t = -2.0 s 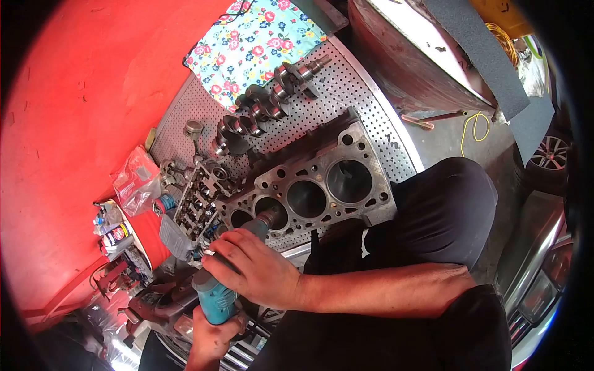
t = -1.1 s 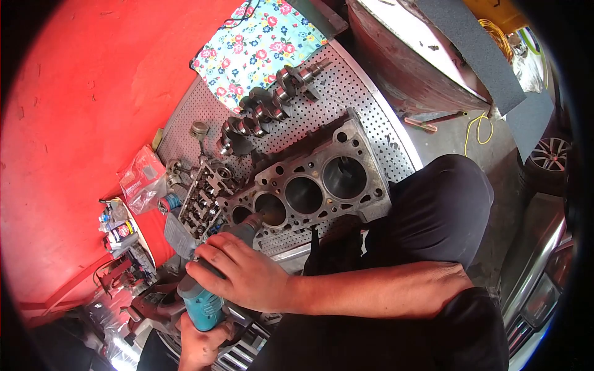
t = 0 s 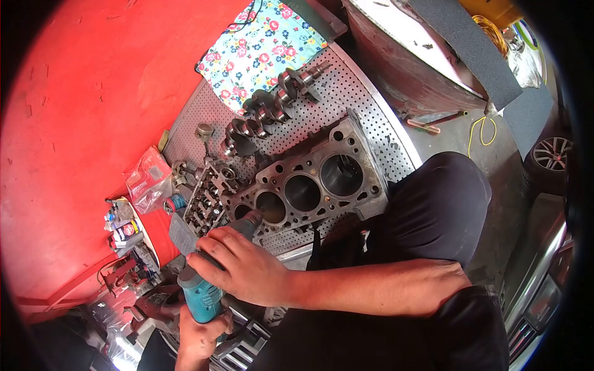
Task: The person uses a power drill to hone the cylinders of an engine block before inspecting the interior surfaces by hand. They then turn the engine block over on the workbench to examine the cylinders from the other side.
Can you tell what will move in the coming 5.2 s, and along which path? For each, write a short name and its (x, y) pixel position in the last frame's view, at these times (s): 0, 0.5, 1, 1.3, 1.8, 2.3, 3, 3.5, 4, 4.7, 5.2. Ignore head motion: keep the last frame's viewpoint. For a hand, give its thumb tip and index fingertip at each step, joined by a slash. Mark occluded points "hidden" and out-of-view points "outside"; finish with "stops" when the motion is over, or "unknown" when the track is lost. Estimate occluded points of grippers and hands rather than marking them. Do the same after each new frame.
teal power drill with honing attachment: (206, 275) (209, 269) (215, 261) (220, 256) (229, 242) (241, 228) (240, 227) (224, 253) (211, 267) (207, 270) (209, 272)
left hand: (227, 317)/(224, 304) (228, 313)/(227, 299) (233, 304)/(232, 293) (237, 297)/(237, 289) (246, 281)/(246, 274) (256, 267)/(256, 259) (255, 264)/(254, 259) (240, 293)/(240, 284) (229, 310)/(227, 297) (227, 314)/(225, 299) (229, 315)/(226, 300)
right hand: (216, 276)/(192, 254) (220, 270)/(196, 247) (227, 262)/(204, 238) (233, 258)/(211, 232) (245, 240)/(225, 214) (257, 228)/(242, 199) (260, 228)/(241, 200) (234, 254)/(217, 228) (219, 270)/(199, 244) (216, 273)/(196, 247) (218, 275)/(198, 247)

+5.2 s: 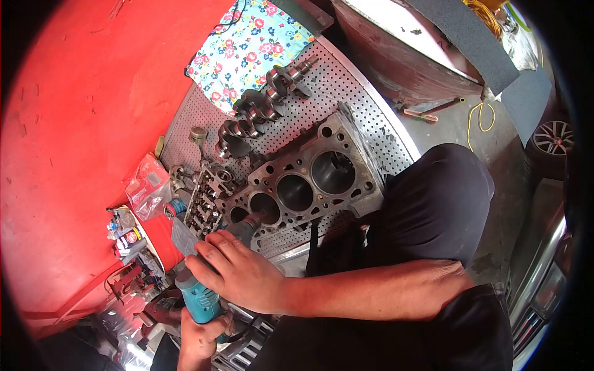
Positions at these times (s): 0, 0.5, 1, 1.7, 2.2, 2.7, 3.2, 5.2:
teal power drill with honing attachment: (204, 277) (203, 278) (203, 277) (205, 280) (208, 275) (213, 266) (225, 243) (245, 302)
left hand: (227, 319)/(224, 304) (226, 317)/(223, 302) (226, 318)/(224, 303) (229, 321)/(225, 306) (231, 316)/(228, 302) (234, 306)/(233, 296) (246, 280)/(245, 274) (230, 317)/(236, 301)
right hand: (213, 281)/(191, 254) (211, 278)/(189, 253) (214, 279)/(190, 256) (215, 283)/(192, 259) (218, 278)/(195, 254) (223, 269)/(203, 244) (240, 241)/(222, 215) (240, 329)/(226, 328)

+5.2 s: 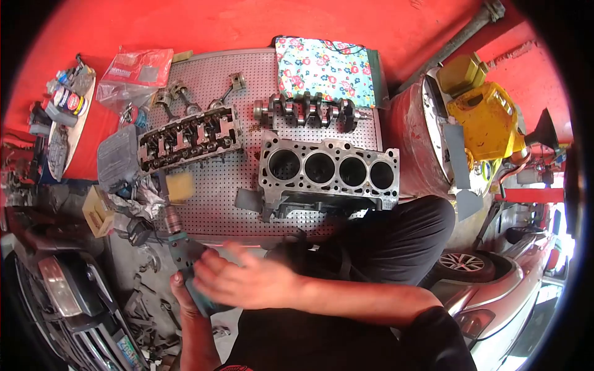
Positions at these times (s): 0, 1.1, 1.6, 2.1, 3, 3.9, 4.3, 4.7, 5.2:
teal power drill with honing attachment: (190, 262) (226, 220) (222, 214) (234, 214) (232, 218) stops
left hand: (171, 271)/(194, 251) (238, 219)/(226, 228) (221, 214)/(220, 213) (241, 209)/(217, 213) (295, 184)/(311, 174) (285, 156)/(284, 145) (280, 141)/(259, 138) (277, 142)/(261, 143) (269, 143)/(256, 145)
right hand: (226, 284)/(210, 273) (370, 152)/(382, 143) (372, 153)/(382, 148) (376, 153)/(383, 149) (380, 155)/(383, 152) (384, 157)/(387, 150) (374, 158)/(385, 150) (347, 161)/(361, 139) (328, 157)/(332, 140)

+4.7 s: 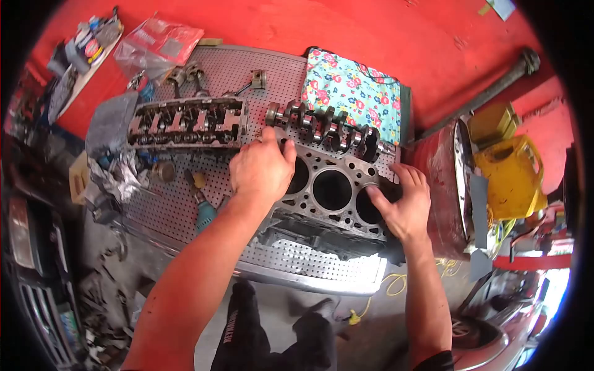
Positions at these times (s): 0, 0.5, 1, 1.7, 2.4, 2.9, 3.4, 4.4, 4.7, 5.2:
left hand: (287, 143)/(265, 142) (277, 141)/(259, 142) (276, 141)/(256, 144) (278, 141)/(257, 141) (278, 143)/(261, 149) (277, 142)/(261, 149) (277, 144)/(262, 142) (343, 245)/(332, 215) (344, 245)/(333, 211) (301, 164)/(321, 178)
right hand: (370, 189)/(391, 165) (346, 178)/(355, 160) (332, 177)/(343, 152) (306, 226)/(321, 216) (288, 170)/(305, 172) (351, 215)/(346, 209) (395, 197)/(398, 187) (402, 190)/(430, 191) stops

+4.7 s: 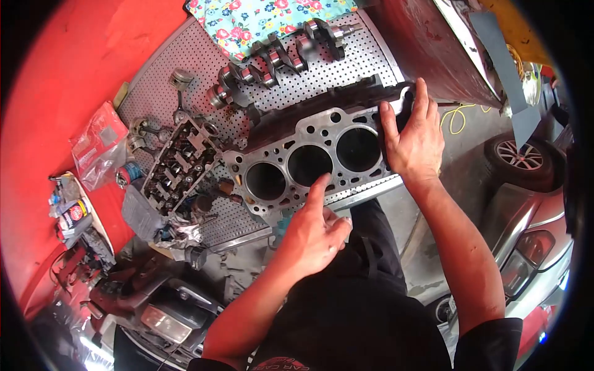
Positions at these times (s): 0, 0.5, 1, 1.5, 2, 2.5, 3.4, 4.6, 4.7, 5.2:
four-cylinder engine block: (320, 153) (338, 161) (344, 167) (345, 169) (325, 169) (335, 171) (324, 170) (323, 174) (327, 170) (339, 151)
left hand: (342, 222)/(323, 179) (261, 183)/(291, 161) (271, 210)/(300, 166) (200, 162)/(195, 151) (233, 143)/(223, 141) (300, 146)/(310, 106) (228, 166)/(202, 161) (238, 164)/(214, 160) (239, 165)/(214, 158) (253, 160)/(224, 148)
right hand: (384, 106)/(423, 81) (388, 106)/(424, 84) (391, 107)/(425, 87) (401, 105)/(423, 85) (401, 105)/(421, 90) (398, 107)/(422, 91) (391, 104)/(422, 84) (315, 237)/(312, 187) (288, 232)/(295, 182) (251, 195)/(290, 153)

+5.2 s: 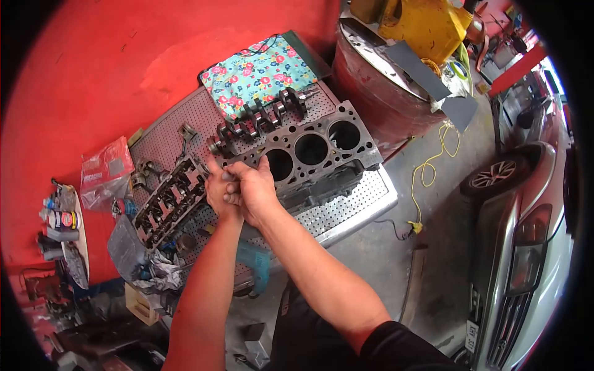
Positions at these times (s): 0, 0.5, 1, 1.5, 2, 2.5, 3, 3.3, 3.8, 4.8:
four-cylinder engine block: (302, 165) (301, 163) (290, 153) (295, 154) (295, 149) (296, 147) (296, 148) (295, 148) (295, 150) (272, 172)
left hand: (236, 169)/(216, 161) (240, 171)/(211, 157) (227, 176)/(205, 157) (308, 161)/(289, 165) (300, 149)/(290, 154) (293, 146)/(282, 158) (292, 145)/(283, 158) (295, 145)/(285, 159) (303, 149)/(288, 161) (262, 266)/(262, 252)
right hand: (231, 166)/(264, 161) (233, 161)/(265, 161) (328, 106)/(339, 90) (327, 109)/(335, 100) stops

